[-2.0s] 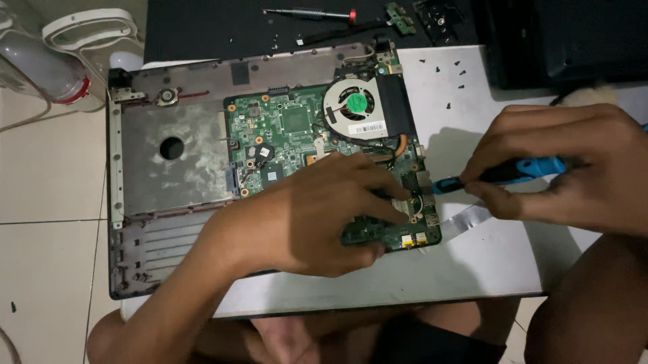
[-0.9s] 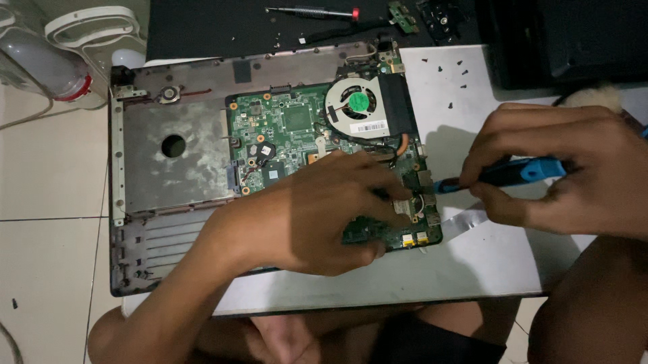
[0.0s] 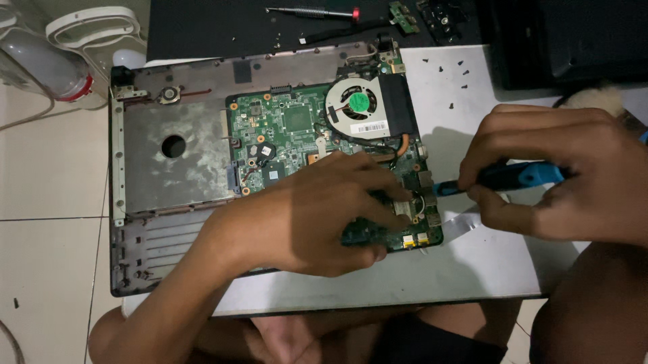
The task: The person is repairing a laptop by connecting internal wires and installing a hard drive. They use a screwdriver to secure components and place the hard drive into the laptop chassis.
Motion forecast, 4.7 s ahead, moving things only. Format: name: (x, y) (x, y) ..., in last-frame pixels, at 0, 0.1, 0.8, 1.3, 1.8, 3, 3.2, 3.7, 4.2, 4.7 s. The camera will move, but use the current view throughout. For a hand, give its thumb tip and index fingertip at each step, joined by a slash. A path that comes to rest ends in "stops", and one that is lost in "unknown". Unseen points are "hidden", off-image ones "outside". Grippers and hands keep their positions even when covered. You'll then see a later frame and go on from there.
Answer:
blue and black screwdriver: (501, 179) (501, 178) (477, 171) (456, 163) (449, 164) (441, 170) (456, 162) (456, 149) (470, 154) (462, 162)
left hand: (379, 256)/(405, 237) (379, 255)/(404, 236) (376, 255)/(400, 239) (379, 254)/(411, 232) (373, 255)/(385, 241) (372, 248)/(408, 232) (369, 243)/(407, 228) (377, 230)/(404, 211) (384, 175)/(387, 96) (381, 177)/(388, 98)
right hand: (471, 192)/(466, 189) (470, 187)/(465, 187) (448, 191)/(448, 191) (424, 186)/(425, 152) (431, 198)/(428, 143) (414, 169)/(502, 169) (443, 193)/(444, 162) (410, 175)/(475, 161) (430, 191)/(464, 170) (430, 193)/(480, 177)

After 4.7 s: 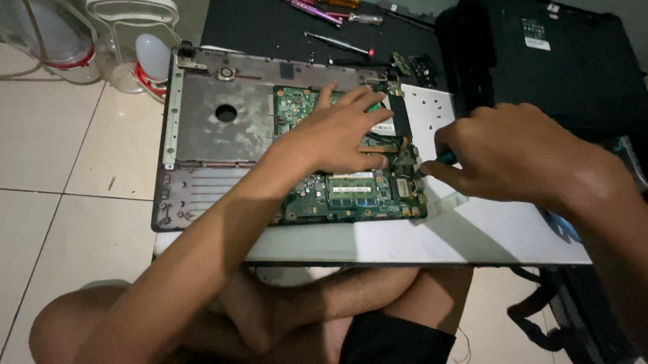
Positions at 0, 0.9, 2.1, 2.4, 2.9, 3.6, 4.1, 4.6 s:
blue and black screwdriver: (444, 159) (447, 158) (442, 157) (455, 156) (464, 141) (466, 163) stops
left hand: (387, 166)/(394, 112) (389, 165)/(392, 114) (389, 165)/(394, 115) (389, 165)/(393, 115) (393, 171)/(402, 122) (388, 154)/(385, 108) (393, 158)/(384, 93) (377, 133)/(383, 103)
right hand: (429, 171)/(459, 166) (430, 174)/(434, 167) (427, 170)/(421, 168) (437, 168)/(430, 160) (456, 172)/(447, 158) (435, 130)/(432, 123) (436, 129)/(430, 118) (436, 132)/(431, 115)

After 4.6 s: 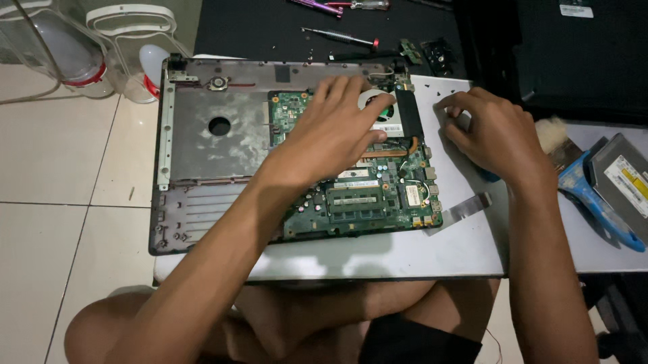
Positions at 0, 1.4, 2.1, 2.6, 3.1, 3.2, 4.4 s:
right hand: (450, 127)/(444, 108) (464, 110)/(459, 73) (464, 111)/(460, 104) (460, 115)/(460, 109) (453, 102)/(451, 97) (459, 96)/(453, 90) (418, 106)/(415, 97)

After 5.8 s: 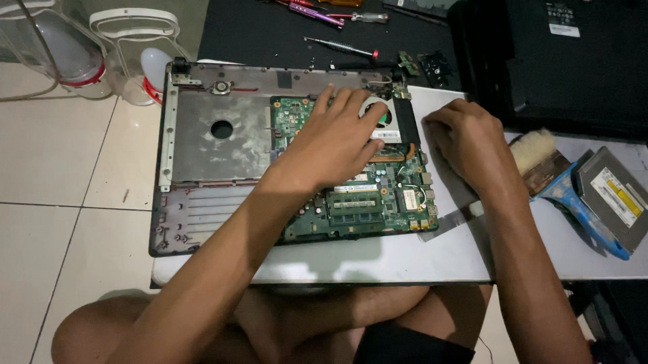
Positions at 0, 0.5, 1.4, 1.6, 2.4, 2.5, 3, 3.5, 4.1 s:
left hand: (380, 140)/(382, 108) (381, 144)/(381, 113) (381, 144)/(381, 112) (381, 144)/(382, 113) (380, 141)/(386, 111) (380, 140)/(384, 110) (392, 165)/(393, 132) (398, 169)/(403, 171) (386, 180)/(395, 181)
right hand: (433, 127)/(426, 119) (442, 138)/(435, 120) (433, 127)/(430, 117) (438, 114)/(433, 109) (437, 105)/(440, 99) (440, 109)/(441, 107) (435, 163)/(439, 158) (442, 138)/(436, 132) (438, 136)/(432, 131)

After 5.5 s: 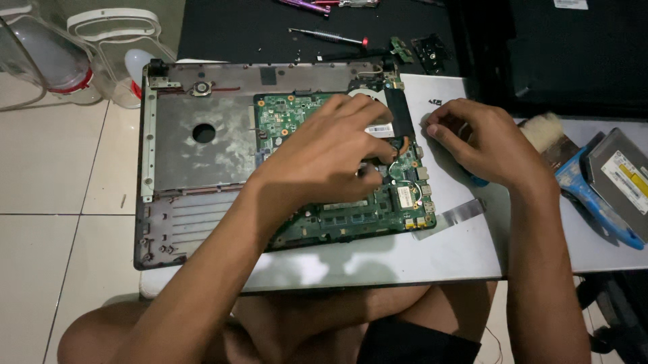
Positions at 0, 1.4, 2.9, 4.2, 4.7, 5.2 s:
blue and black screwdriver: (474, 176) (474, 176) hidden (426, 121) (433, 133) (433, 133)
small green circuit board with ribbon cable: (401, 50) (401, 50) (401, 50) (401, 50) (398, 50) (421, 27)
left hand: (377, 180)/(392, 163) (387, 192)/(358, 191) (311, 113)/(317, 90) (296, 108)/(292, 101) (294, 99)/(289, 95) (284, 90)/(288, 90)
right hand: (430, 131)/(424, 127) (426, 132)/(424, 130) (425, 112)/(419, 81) (436, 126)/(430, 104) (400, 67)/(405, 45) (427, 28)/(424, 16)

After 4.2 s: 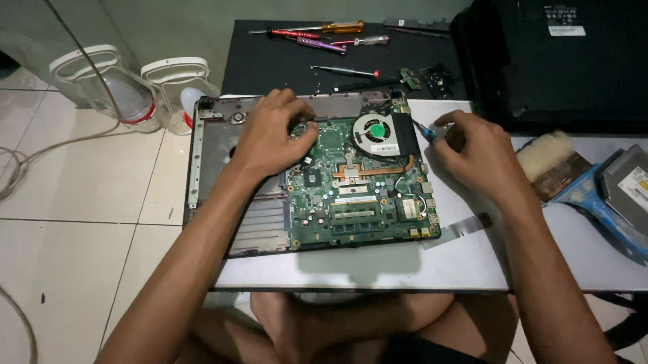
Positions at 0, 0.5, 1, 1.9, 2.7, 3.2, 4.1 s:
blue and black screwdriver: (433, 140) (441, 150) stops
small green circuit board with ribbon cable: (410, 78) (407, 78) (422, 58) (367, 102) (443, 48) (406, 61) (381, 59)
left hand: (314, 130)/(311, 124) (312, 122)/(308, 119) (304, 115)/(307, 115) (319, 132)/(315, 119) (318, 129)/(315, 117) (184, 95)/(187, 79) (216, 105)/(215, 92)
right hand: (441, 143)/(436, 124) (408, 92)/(413, 72) (427, 59)/(424, 49) (379, 100)/(376, 92) (456, 50)/(455, 46) (420, 60)/(423, 48) (390, 66)/(387, 47)

